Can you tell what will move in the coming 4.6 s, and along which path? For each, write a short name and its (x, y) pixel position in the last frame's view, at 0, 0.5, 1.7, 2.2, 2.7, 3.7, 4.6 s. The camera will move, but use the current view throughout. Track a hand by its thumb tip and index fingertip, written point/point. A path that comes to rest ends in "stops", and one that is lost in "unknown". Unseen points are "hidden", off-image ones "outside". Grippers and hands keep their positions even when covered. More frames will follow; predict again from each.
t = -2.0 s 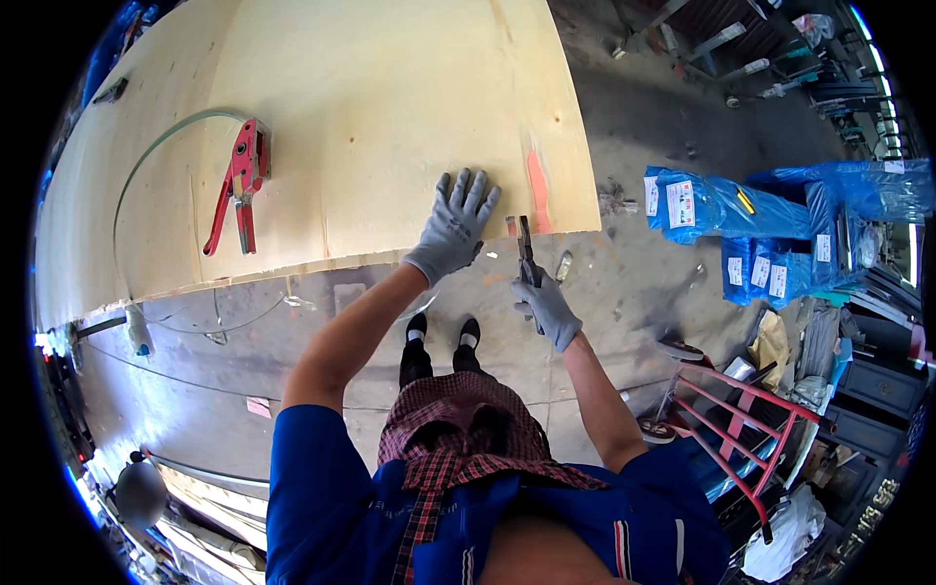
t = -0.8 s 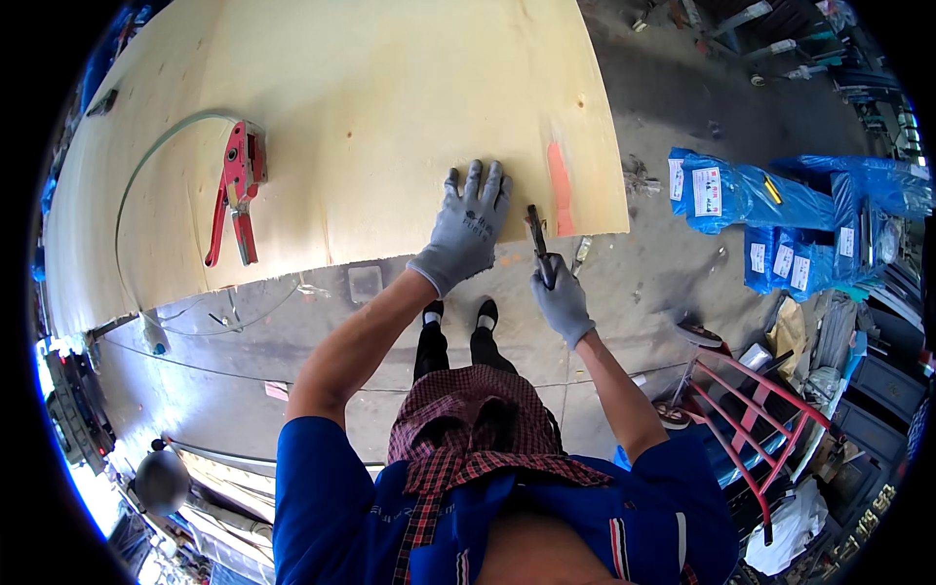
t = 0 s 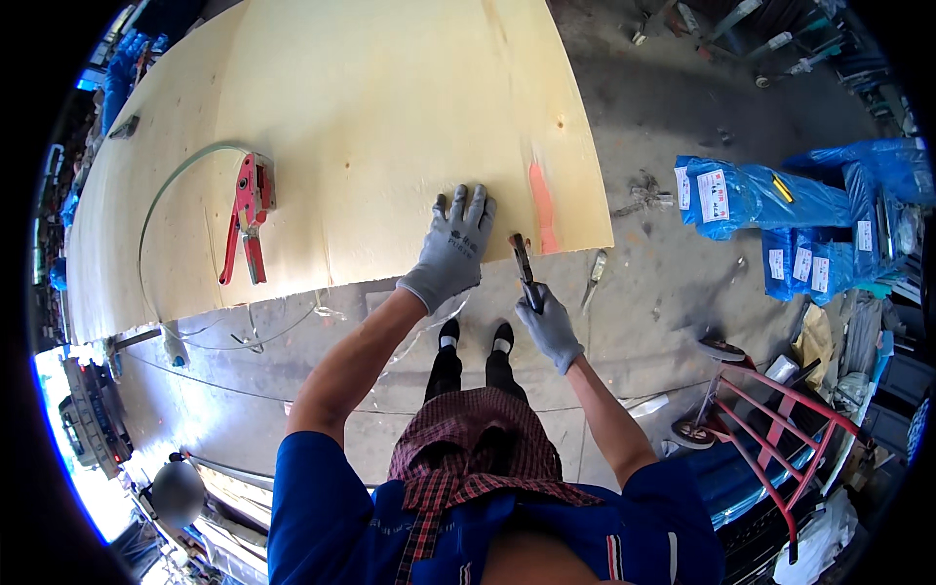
dark metal pliers: (525, 272) (537, 260) (534, 275) (562, 242) (563, 321) (536, 277) (538, 270)
left hand: (468, 251)/(487, 198) (469, 254)/(487, 201) (477, 251)/(491, 199) (488, 236)/(495, 192) stops
right hand: (520, 305)/(526, 295) (546, 267)/(551, 256) (519, 299)/(528, 301) (575, 272)/(591, 275) (558, 346)/(563, 354) (522, 300)/(528, 302) (524, 275)/(528, 292)

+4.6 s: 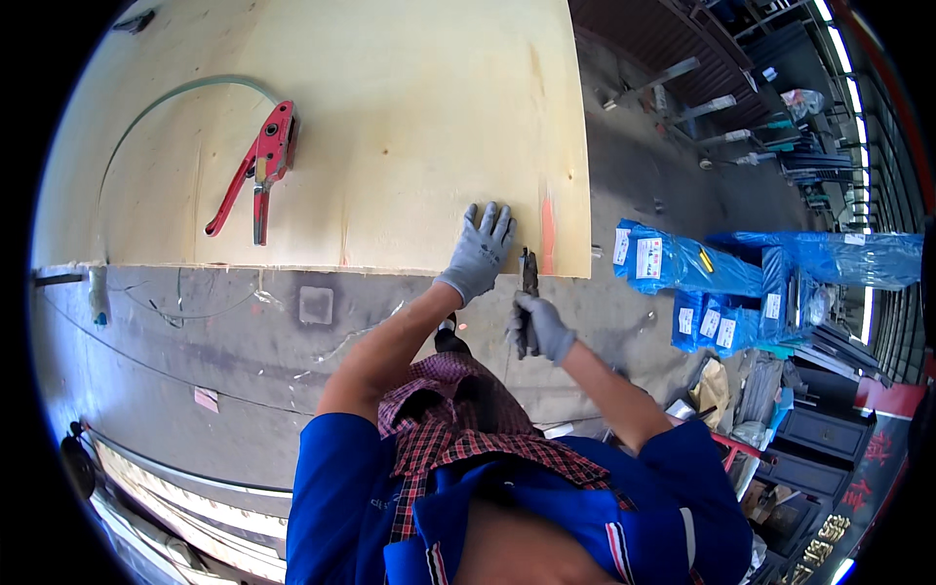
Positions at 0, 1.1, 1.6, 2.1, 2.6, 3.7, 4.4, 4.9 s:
dark metal pliers: (529, 290) (546, 291) (538, 287) (549, 277) (526, 313) (566, 297) (523, 369) (492, 374)
left hand: (492, 259)/(510, 217) (486, 259)/(502, 215) (490, 259)/(506, 214) (494, 245)/(503, 212) (495, 247)/(504, 215) (489, 257)/(499, 218) (416, 389)/(412, 382) (372, 298)/(371, 300)
right hand: (516, 292)/(517, 306) (540, 313)/(530, 302) (528, 307)/(526, 303) (544, 283)/(543, 290) (552, 327)/(534, 337) (566, 315)/(543, 309) (520, 375)/(511, 372) (486, 385)/(483, 378)

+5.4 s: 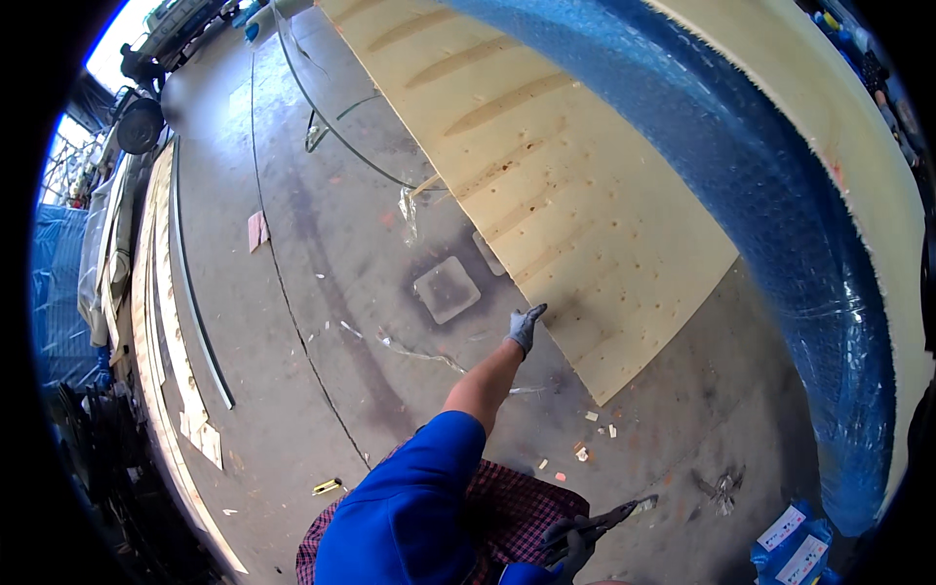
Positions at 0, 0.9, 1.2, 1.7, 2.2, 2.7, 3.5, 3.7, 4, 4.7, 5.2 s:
dark metal pliers: (600, 522) (608, 464) (602, 468) (671, 481) (721, 520) (727, 532) (621, 490) (585, 489) (630, 495) (699, 511) (699, 493)
plywood sheet with brown streaks and knots: (541, 175) (501, 272) (552, 306) (648, 329) (670, 303) (675, 327) (686, 298) (669, 289) (673, 293) (662, 315) (651, 304)
left hand: (543, 305)/(531, 303) (585, 316)/(592, 309) (601, 319)/(606, 312) (632, 315)/(634, 312) (689, 336)/(692, 336) (680, 336)/(691, 338) (697, 347)/(691, 354) (686, 339)/(665, 353) (692, 336)/(681, 348) (695, 350)/(701, 363) (689, 336)/(701, 333)
right hand: (569, 534)/(577, 521) (584, 467)/(595, 455) (586, 470)/(596, 454) (659, 474)/(673, 462) (706, 503)/(735, 495) (703, 515)/(734, 505) (599, 487)/(609, 481) (565, 490)/(572, 483) (599, 504)/(611, 490) (658, 521)/(655, 518) (668, 498)/(668, 499)

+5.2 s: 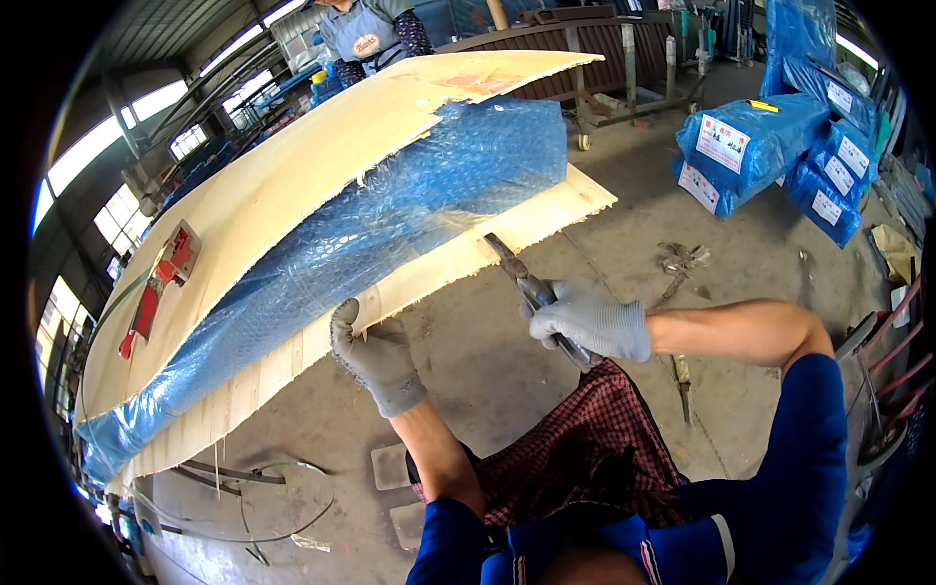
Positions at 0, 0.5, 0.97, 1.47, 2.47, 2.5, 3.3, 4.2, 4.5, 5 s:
dark metal pliers: (532, 288) (511, 284) (531, 381) (524, 291) (509, 368) (520, 384) (503, 275) (521, 294) (500, 327) (506, 281)
left hand: (348, 309)/(350, 298) (348, 314)/(351, 305) (348, 315)/(350, 307) (351, 311)/(355, 304) (354, 311)/(359, 308) (354, 310)/(358, 307) (354, 312)/(357, 310) (357, 314)/(362, 308) (354, 320)/(357, 317) (350, 315)/(355, 309)
right hand: (533, 327)/(542, 326) (518, 317)/(525, 310) (545, 414)/(520, 404) (539, 343)/(536, 330) (513, 394)/(500, 388) (519, 405)/(504, 399) (500, 314)/(503, 305) (508, 298)/(507, 303) (495, 345)/(496, 340) (507, 311)/(508, 290)

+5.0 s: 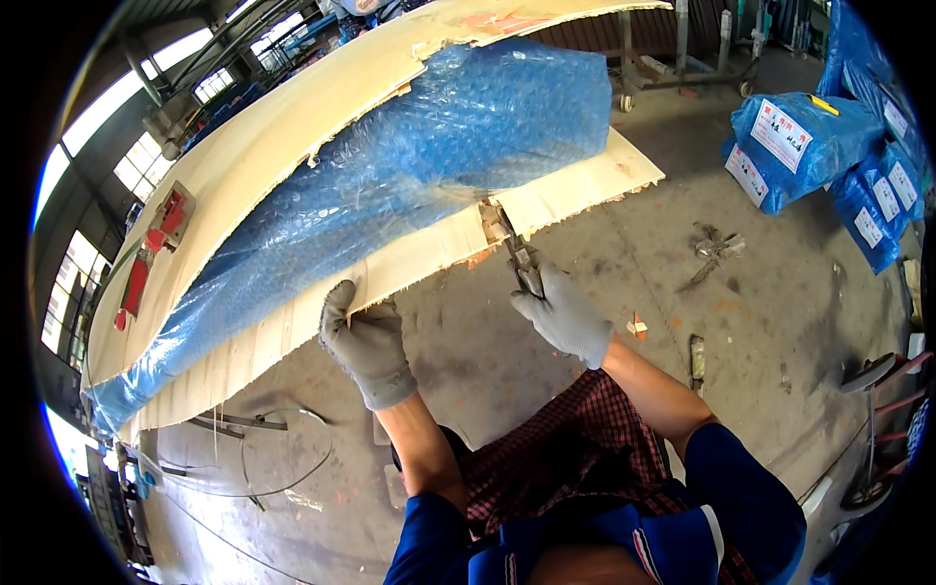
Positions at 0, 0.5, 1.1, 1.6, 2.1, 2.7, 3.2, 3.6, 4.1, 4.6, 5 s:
dark metal pliers: (522, 259) (511, 246) (525, 286) (522, 250) (539, 262) (525, 293) (529, 274) (528, 262) (516, 250) (515, 302) (536, 252)
plywood sheet with brown streaks and knots: (314, 307) (315, 307) (315, 310) (319, 313) (323, 314) (332, 303) (330, 298) (342, 299) (335, 310) (332, 305) (340, 302)
left hand: (340, 289)/(346, 282) (347, 289)/(352, 285) (345, 291)/(348, 286) (348, 294)/(350, 288) (355, 303)/(360, 292) (357, 305)/(362, 294) (348, 292)/(357, 283) (360, 308)/(365, 299) (365, 304)/(369, 293) (357, 300)/(363, 292) (354, 302)/(363, 291)
right hand: (518, 295)/(523, 269) (500, 279)/(507, 267) (517, 315)/(520, 313) (519, 290)/(529, 289) (528, 292)/(544, 293) (522, 274)/(509, 303) (514, 269)/(518, 279) (510, 290)/(516, 293) (493, 276)/(503, 278) (503, 266)/(490, 288) (517, 290)/(528, 287)

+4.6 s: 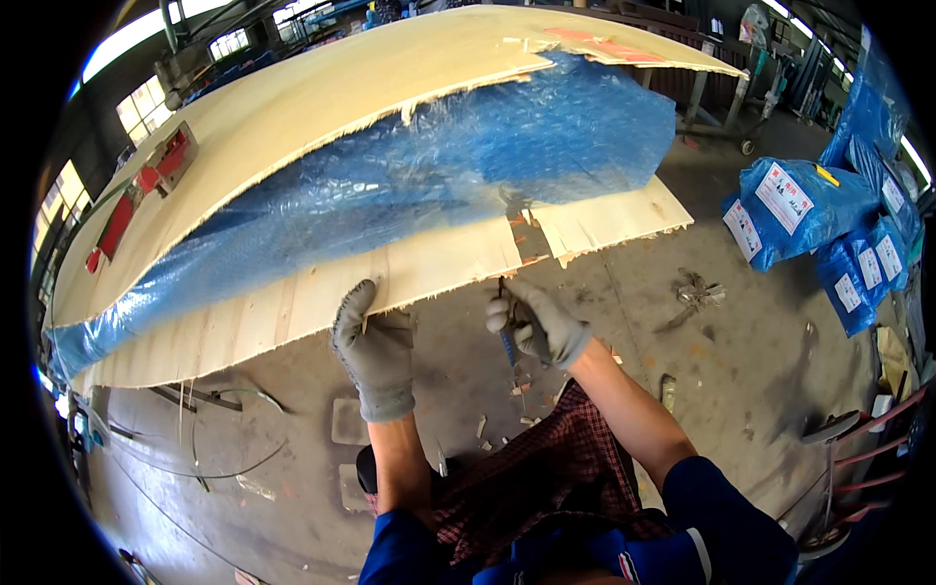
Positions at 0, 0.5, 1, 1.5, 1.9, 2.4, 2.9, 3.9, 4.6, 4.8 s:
dark metal pliers: (507, 319) (536, 271) (527, 255) (511, 315) (527, 302) (513, 287) (508, 287) (544, 361) stops
plywood sheet with brown streaks and knots: (333, 291) (342, 289) (339, 289) (334, 291) (338, 289) (338, 288) (322, 303) (250, 315) (228, 331) (229, 333)
left hand: (362, 291)/(370, 283) (358, 292)/(370, 283) (360, 293)/(364, 284) (353, 296)/(359, 286) (357, 296)/(361, 287) (359, 294)/(365, 284) (357, 302)/(361, 294) (376, 263)/(389, 250) (368, 255)/(388, 246) (366, 261)/(384, 251)
right hand: (509, 281)/(492, 301) (521, 307)/(531, 306) (511, 293)/(527, 294) (489, 287)/(497, 307) (513, 314)/(516, 309) (498, 280)/(503, 270) (498, 289)/(506, 282) (647, 240)/(652, 203) (634, 196)/(650, 148) (637, 202)/(655, 143)

